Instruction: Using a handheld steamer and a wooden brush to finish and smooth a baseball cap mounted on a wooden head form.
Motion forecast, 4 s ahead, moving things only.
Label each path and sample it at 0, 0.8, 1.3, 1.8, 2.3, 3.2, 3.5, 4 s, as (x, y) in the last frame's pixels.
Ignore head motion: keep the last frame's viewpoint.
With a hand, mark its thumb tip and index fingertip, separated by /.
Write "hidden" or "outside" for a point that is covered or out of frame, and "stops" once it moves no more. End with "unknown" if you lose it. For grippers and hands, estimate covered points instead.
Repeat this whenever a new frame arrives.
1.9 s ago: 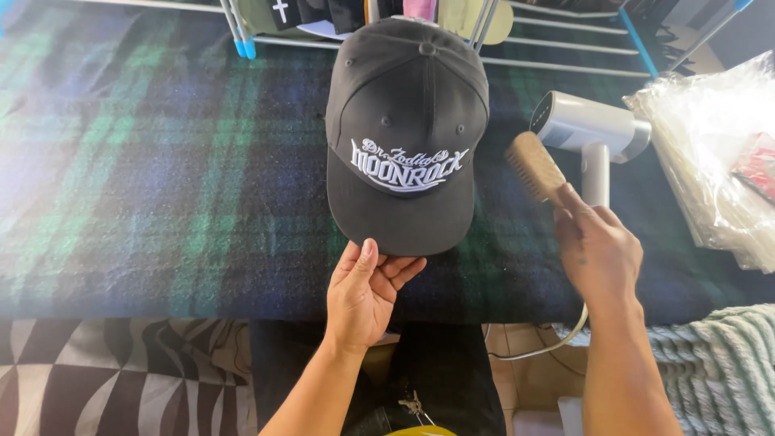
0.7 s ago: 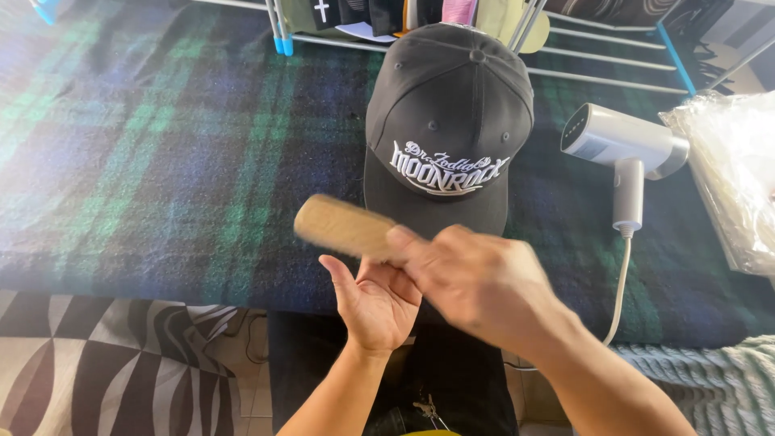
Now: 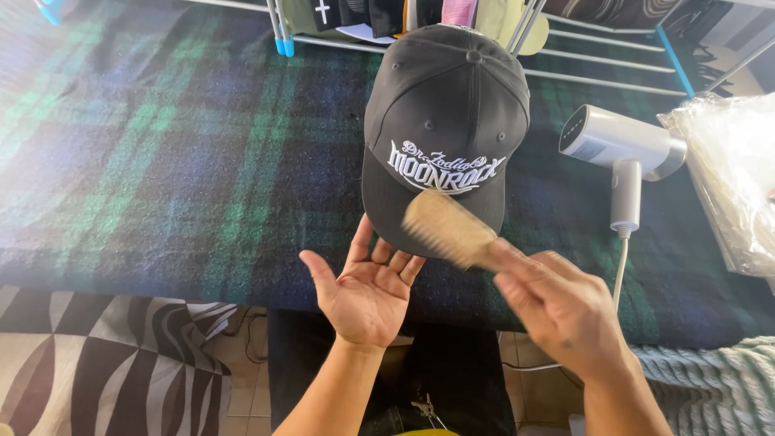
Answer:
wooden brush: (460, 236) (584, 124) (569, 142) (530, 60) (552, 125) (564, 113) (569, 108) (504, 158)
left hand: (301, 256)/(376, 214) (363, 218)/(363, 194) stops
right hand: (504, 281)/(497, 247) (592, 167)/(597, 142) (564, 191)/(572, 163) (564, 112)/(562, 83) (562, 174)/(560, 154) (536, 141)/(525, 132) (579, 174)/(576, 143) (543, 215)/(547, 188)

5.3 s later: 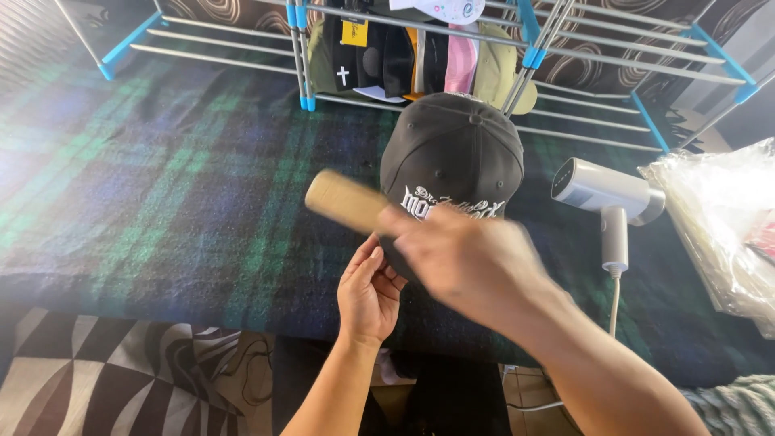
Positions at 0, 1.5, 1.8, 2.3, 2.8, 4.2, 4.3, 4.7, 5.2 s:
black Moonrock baseball cap: (451, 172) (448, 184) stops
wooden brush: (360, 207) (374, 241) (506, 253) (412, 237) (486, 243) (508, 242) (559, 229) (531, 236) (510, 154)
left hand: (379, 251)/(381, 230) (374, 256)/(375, 241) (374, 256)/(381, 232) (367, 261)/(372, 243) (371, 256)/(377, 234) stops
right hand: (416, 239)/(399, 221) (435, 278)/(407, 254) (562, 275)/(549, 272) (455, 256)/(445, 241) (545, 264)/(548, 253) (535, 258)/(537, 241) (583, 249)/(588, 232) (560, 262)/(562, 242) (538, 204)/(540, 183)

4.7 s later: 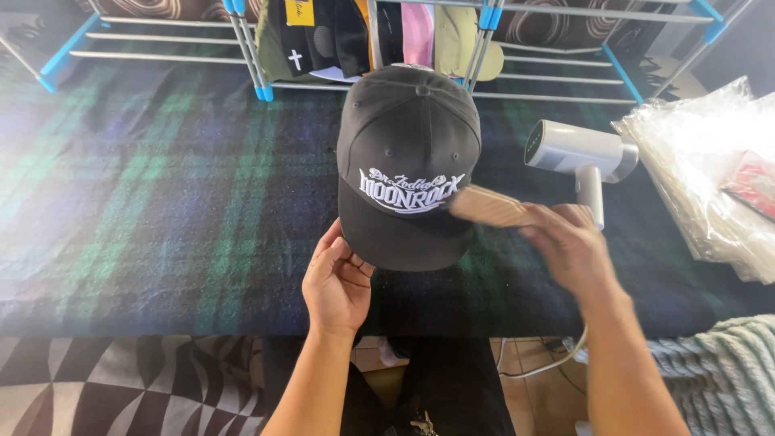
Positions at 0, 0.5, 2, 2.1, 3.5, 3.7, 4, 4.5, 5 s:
black Moonrock baseball cap: (408, 167) (410, 169) (413, 169) (411, 169) (425, 265) (436, 176) (447, 136) (425, 104) (415, 115)
wooden brush: (499, 210) (463, 127) (518, 153) (522, 147) (511, 51) (568, 27) (573, 58) (517, 31) (499, 77)
left hand: (338, 247)/(342, 223) (338, 247)/(342, 224) (343, 210)/(343, 192) (345, 202)/(342, 186) (444, 170)/(451, 153) unknown
right hand: (530, 232)/(530, 212) (496, 176)/(498, 154) (473, 179)/(482, 187) (468, 177)/(483, 186) (466, 192)/(499, 161) (496, 126)/(523, 107) (530, 114)/(549, 116) (490, 95)/(490, 80) (473, 127)/(472, 118)

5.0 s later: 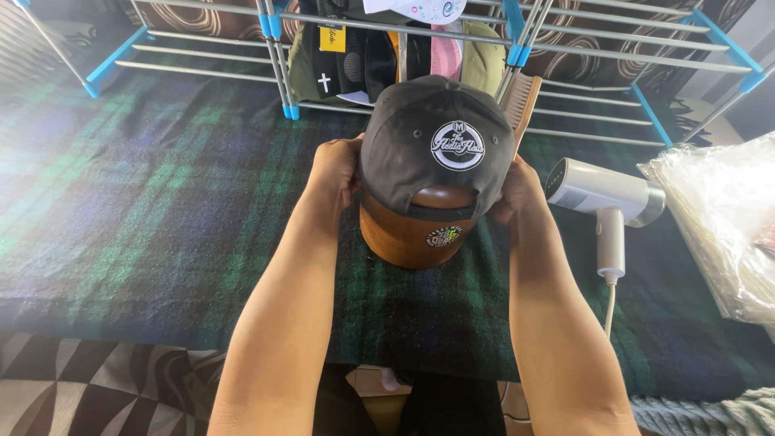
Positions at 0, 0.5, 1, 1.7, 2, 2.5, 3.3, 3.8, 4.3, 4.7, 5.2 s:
wooden brush: (523, 111) (523, 98) (230, 320) hidden (196, 340) hidden (589, 223) (557, 274) (618, 167) (560, 221) (531, 184)
left hand: (364, 138)/(365, 149) (336, 147)/(339, 148) (362, 223)/(359, 192) (358, 218)/(356, 186) (348, 224)/(349, 188) (331, 214)/(331, 189) (315, 209)/(313, 187) (324, 212)/(322, 187) (323, 211)/(324, 189) (325, 209)/(325, 189) (342, 163)/(344, 157)
right hand: (494, 159)/(493, 150) (529, 152)/(530, 156) (426, 254)/(403, 206) (432, 220)/(400, 172) (457, 271)/(407, 249) (468, 109)/(468, 94) (556, 222)/(566, 202) (512, 256)/(513, 238) (538, 165)/(536, 153) (531, 200)/(523, 192) (523, 210)/(528, 215)

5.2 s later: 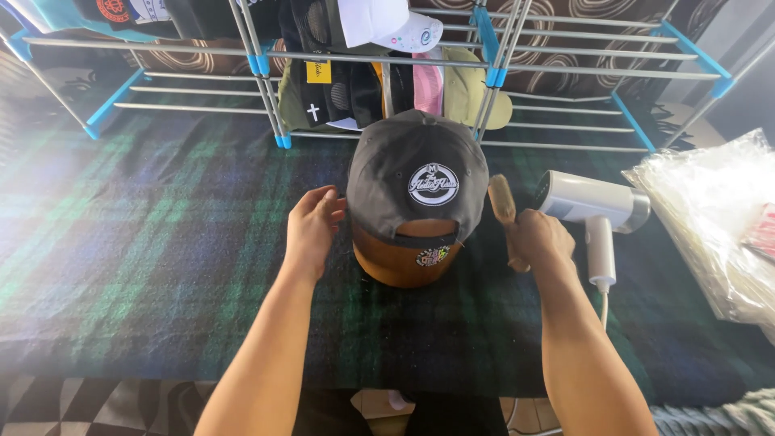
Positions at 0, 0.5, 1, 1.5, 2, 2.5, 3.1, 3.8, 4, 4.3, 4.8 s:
black Moonrock baseball cap: (417, 176) (418, 175) (406, 111) (377, 151) (432, 105) (408, 120) (412, 216) stops
wooden brush: (505, 211) (523, 305) stops
left hand: (332, 192)/(334, 186) (356, 160)/(357, 158) (306, 117)/(303, 118) (403, 224)/(372, 218) (336, 185)/(309, 144) (362, 152)/(370, 144) (368, 283)/(377, 270) (349, 132)/(365, 130) (349, 132)/(374, 147) (352, 144)/(376, 171) (339, 149)/(367, 162)
right hand: (512, 226)/(518, 230) (483, 192)/(478, 187) (533, 205)/(525, 186) (431, 217)/(416, 220) (503, 143)/(490, 169) (493, 157)/(488, 129) (483, 286)/(473, 275) (486, 167)/(474, 154) (489, 172)/(474, 173) (486, 180)/(473, 190) (483, 185)/(473, 195)

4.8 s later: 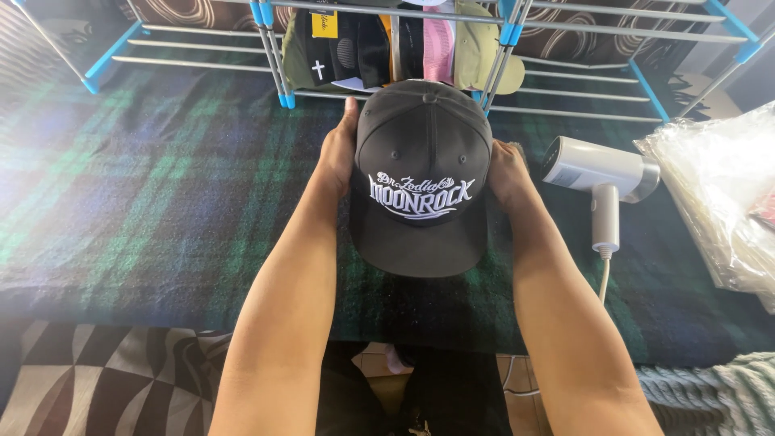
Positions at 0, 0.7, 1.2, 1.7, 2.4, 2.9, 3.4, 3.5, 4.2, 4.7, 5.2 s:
white handheld steamer: (602, 176) (605, 176) (619, 164) (562, 182) (547, 66) (545, 84) (536, 173) (539, 184) (551, 90) (544, 243) (475, 81)
left hand: (344, 98)/(371, 116) (345, 214)/(352, 235) (343, 213)/(347, 235) (342, 212)/(359, 227) (343, 214)/(355, 236) (341, 211)/(359, 229) (344, 206)/(362, 227) (344, 206)/(362, 228) (341, 212)/(363, 223) stops
right hand: (490, 143)/(479, 154) (595, 210)/(601, 218) (597, 218)/(610, 197) (563, 214)/(549, 215) (563, 111)/(567, 91) (567, 96)/(558, 123) (556, 184)/(538, 214) (556, 199)/(536, 227) (550, 156)/(562, 115) (534, 284)/(548, 263) (497, 153)/(513, 98)

